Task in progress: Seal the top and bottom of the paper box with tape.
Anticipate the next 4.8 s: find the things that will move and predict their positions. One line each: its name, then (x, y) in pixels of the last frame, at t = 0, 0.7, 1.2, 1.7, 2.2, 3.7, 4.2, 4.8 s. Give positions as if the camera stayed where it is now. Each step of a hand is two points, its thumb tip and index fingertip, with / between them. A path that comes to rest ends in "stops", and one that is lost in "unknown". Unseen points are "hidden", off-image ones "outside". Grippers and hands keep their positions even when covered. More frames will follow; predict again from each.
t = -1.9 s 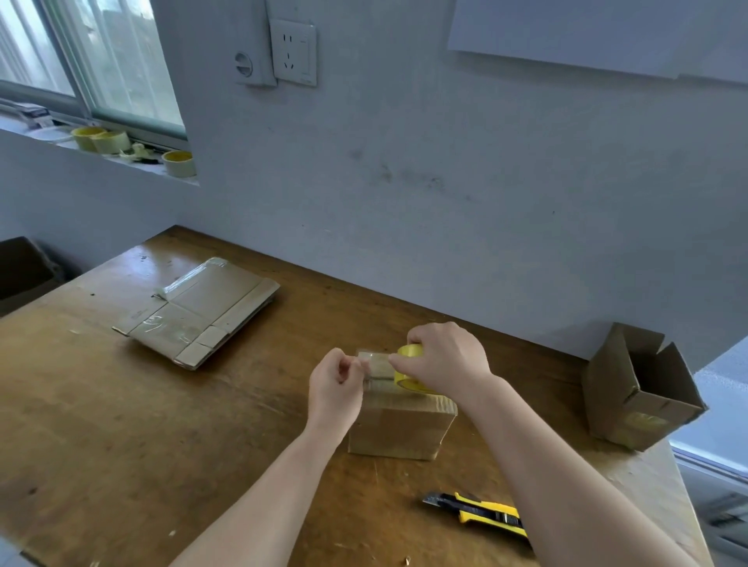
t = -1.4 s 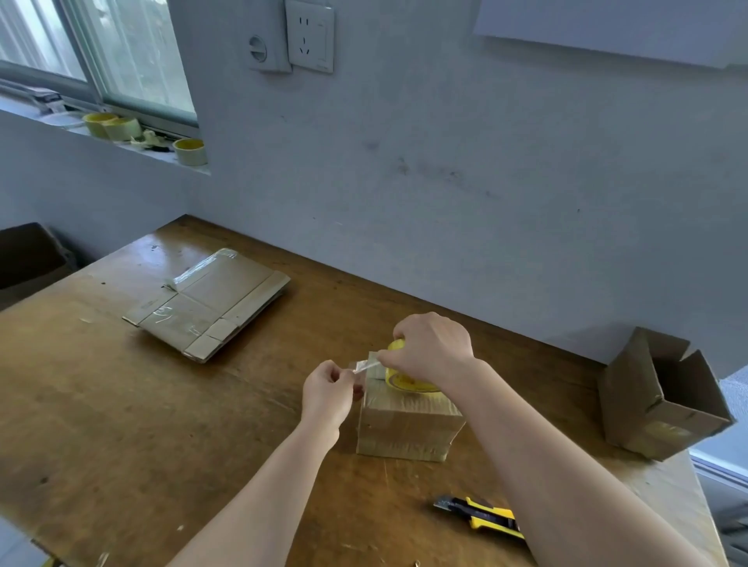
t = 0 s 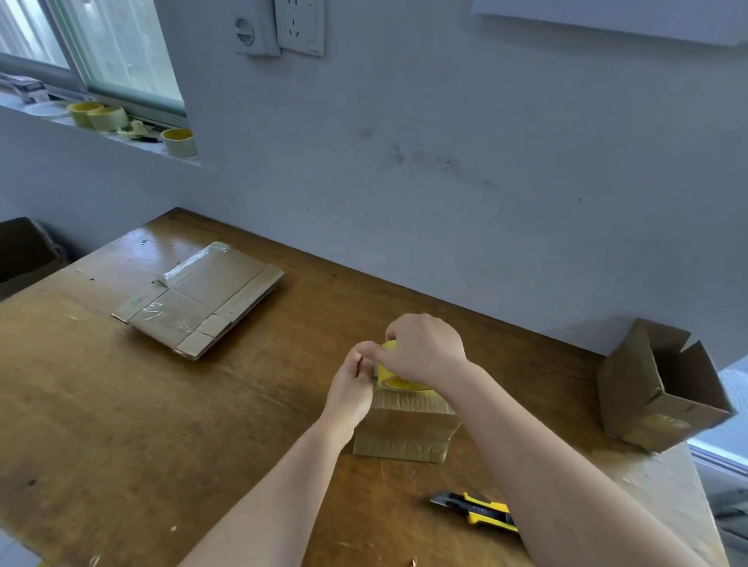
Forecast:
small cardboard box: (407, 419) (413, 415) (422, 402) (421, 402) (422, 400) (380, 399) stops
yellow tape roll: (404, 367) (428, 381) (478, 364) (512, 386) (504, 400) (408, 528) (398, 505) (396, 505)
left hand: (371, 355)/(383, 340) (371, 369)/(385, 356) (379, 354)/(393, 349) (379, 356)/(387, 348) (383, 356)/(386, 344) (398, 401)/(385, 356) (389, 436)/(387, 358) (348, 414)/(345, 414)
right hand: (361, 339)/(397, 359) (402, 366)/(431, 387) (455, 340)/(472, 355) (463, 359)/(491, 375) (459, 369)/(485, 388) (388, 458)/(392, 490) (381, 459)/(394, 473) (381, 461)/(393, 462)

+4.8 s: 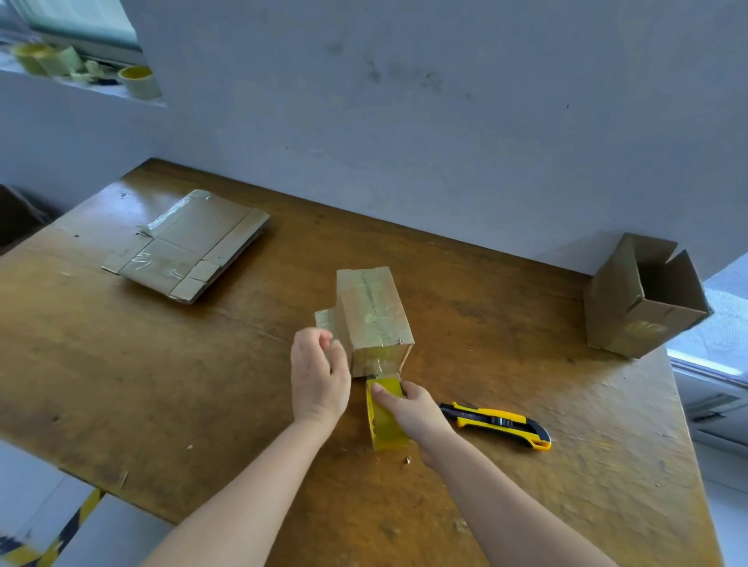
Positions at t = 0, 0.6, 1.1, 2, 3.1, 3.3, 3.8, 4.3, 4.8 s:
small cardboard box: (370, 324) (370, 324) (370, 324) (370, 324) (365, 326) (365, 327) (365, 328) (364, 325) (349, 319)
yellow tape roll: (387, 413) (386, 415) (387, 417) (368, 419) (316, 402) (322, 420) (330, 429) stops
yellow and black utility knife: (493, 423) (490, 425) (457, 379) (477, 412) (486, 401) stops
left hand: (338, 338)/(335, 338) (381, 380)/(383, 376) (380, 379)/(383, 378) (371, 377)/(375, 380) (346, 392)/(345, 397) (358, 432)/(354, 416) (356, 369)/(335, 344) (357, 364)/(357, 306) (346, 356)/(325, 294)
right hand: (372, 378)/(385, 381) (460, 413)/(462, 401) (427, 381)/(419, 369) (445, 398)/(438, 394) (368, 360)/(366, 319) (376, 360)/(366, 313) (389, 362)/(390, 301) (383, 360)/(388, 308) (410, 317)/(414, 328)

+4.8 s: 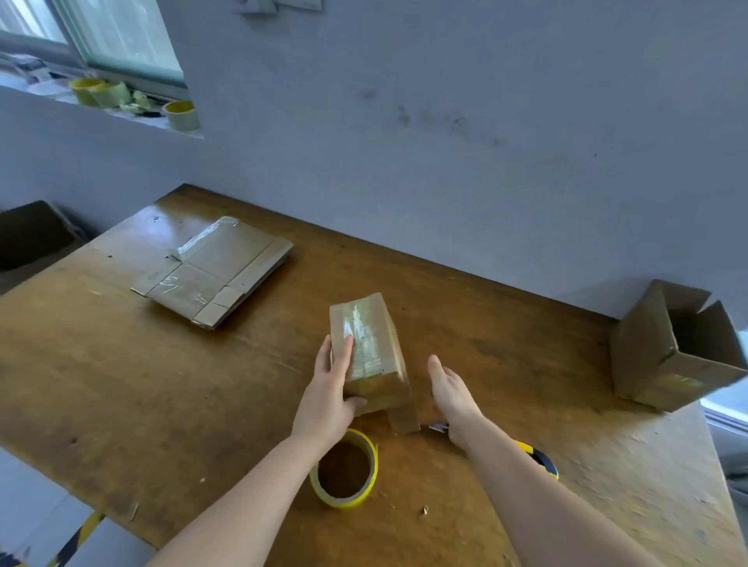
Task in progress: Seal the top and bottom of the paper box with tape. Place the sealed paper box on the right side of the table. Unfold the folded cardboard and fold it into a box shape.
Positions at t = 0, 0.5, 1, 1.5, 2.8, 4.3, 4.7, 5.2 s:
small cardboard box: (369, 355) (378, 331) (394, 352) (395, 358) (575, 331) (587, 327) stops
larger foldable cardboard box: (214, 269) (214, 269) (214, 269) (214, 269) (214, 269) (214, 269) (214, 269) (240, 279)
left hand: (365, 394)/(347, 329) (355, 381)/(326, 322) (374, 335)/(360, 324) (355, 336)/(352, 317) (596, 307)/(587, 279) (102, 355)/(105, 345) (108, 317)/(109, 313) (151, 289)/(145, 276)
right hand: (431, 357)/(434, 366) (406, 349)/(418, 358) (369, 361)/(366, 356) (430, 366)/(441, 344) (645, 332)/(641, 326) (207, 352)/(217, 321) (192, 318)/(206, 295) (206, 306)/(237, 283)

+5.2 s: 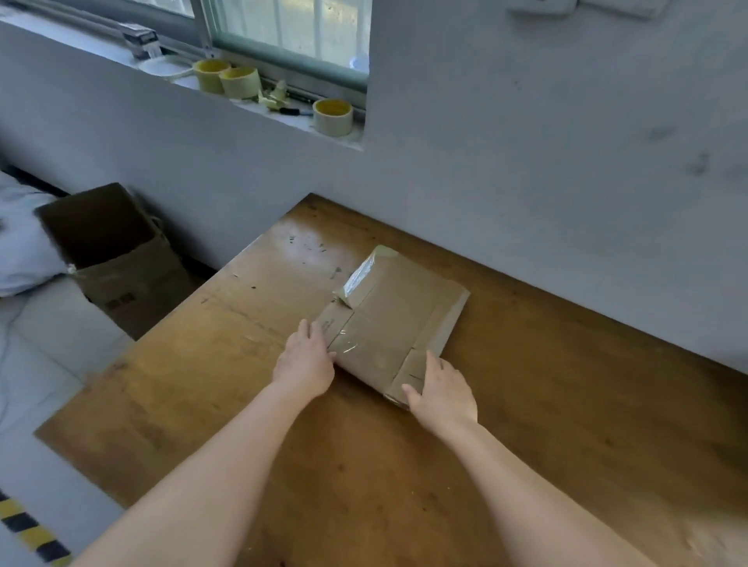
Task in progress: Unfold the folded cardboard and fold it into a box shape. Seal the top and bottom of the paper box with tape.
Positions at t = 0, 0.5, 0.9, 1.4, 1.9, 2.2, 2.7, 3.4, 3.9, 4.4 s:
larger foldable cardboard box: (392, 321) (414, 325) (495, 338) (692, 423) outside outside (714, 497) (724, 502) (714, 510) (722, 516)
left hand: (332, 348)/(316, 326) (356, 323)/(345, 322) (442, 352)/(419, 342) (732, 525)/(665, 459) outside outside (731, 493)/(711, 462) (728, 499)/(742, 414) (702, 489)/(696, 457) outside
right hand: (404, 378)/(430, 347) (449, 355)/(464, 356) (563, 392)/(585, 388) outside outside outside outside outside outside outside

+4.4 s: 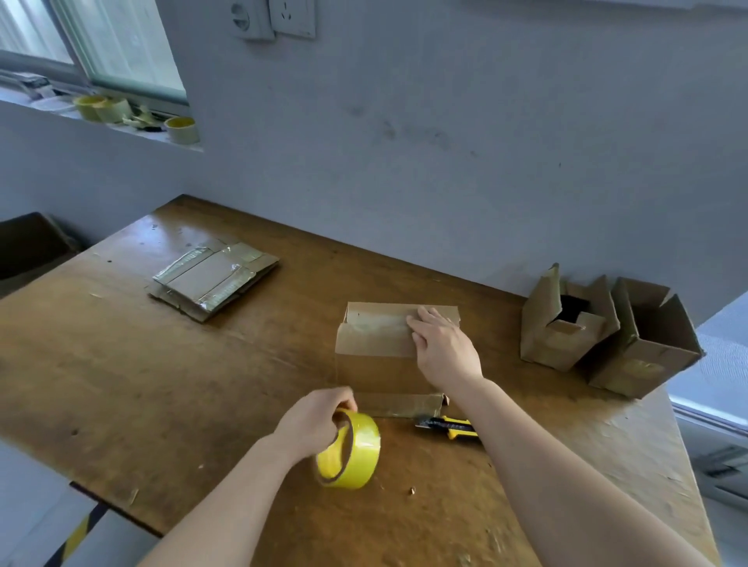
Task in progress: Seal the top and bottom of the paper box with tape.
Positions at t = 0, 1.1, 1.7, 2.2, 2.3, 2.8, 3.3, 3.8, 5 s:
yellow tape roll: (347, 449) (392, 312) (388, 317) (381, 308) (379, 306) (394, 304) (403, 305) (396, 310) (392, 311)
left hand: (333, 415)/(353, 414) (357, 303)/(379, 297) (351, 302)/(354, 308) (342, 302)/(341, 311) (342, 309)/(342, 310) (331, 296)/(336, 307) (327, 315)/(331, 321) (330, 325)/(333, 329) (342, 312)/(349, 312)
right hand: (418, 329)/(409, 311) (376, 304)/(383, 308) (374, 327)/(385, 321) (366, 302)/(372, 295) (358, 298)/(367, 293) (377, 287)/(402, 303) (372, 296)/(392, 299) (374, 304)/(391, 311) (370, 302)/(390, 312)

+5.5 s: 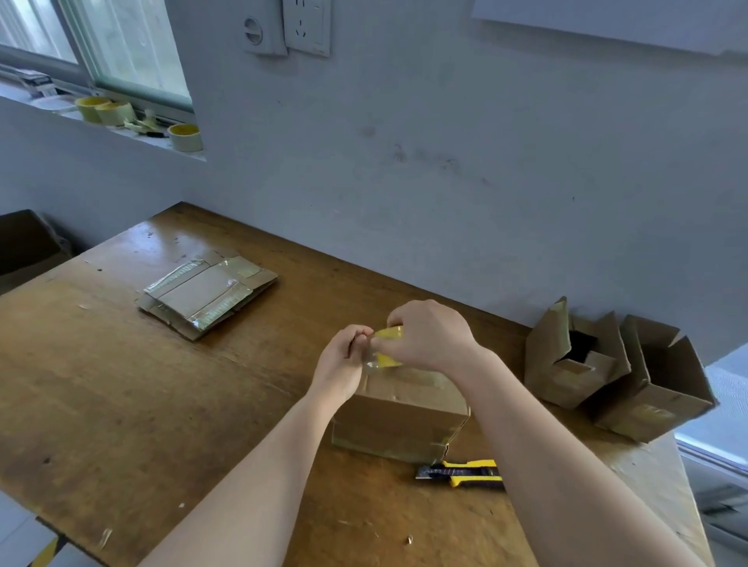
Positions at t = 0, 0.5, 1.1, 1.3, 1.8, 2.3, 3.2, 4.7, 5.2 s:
yellow tape roll: (403, 348) (441, 361) (471, 394) (470, 383) (495, 403) (488, 400) (486, 413) (386, 448) (377, 442)
larger foldable cardboard box: (399, 406) (399, 405) (399, 407) (401, 405) (404, 403) (404, 401) (407, 398) (344, 360) (349, 354)
left hand: (359, 333)/(373, 333) (356, 340)/(368, 335) (359, 345)/(372, 336) (358, 345)/(370, 335) (358, 345)/(368, 337) (357, 348)/(366, 341) (423, 378)/(411, 357) (378, 388)/(366, 341) (367, 388)/(375, 336)
right hand: (370, 333)/(401, 346) (410, 337)/(430, 351) (434, 363)/(465, 372) (442, 346)/(478, 373) (453, 353)/(470, 364) (448, 357)/(470, 366) (439, 372)/(473, 385) (363, 400)/(376, 424) (355, 426)/(367, 422)

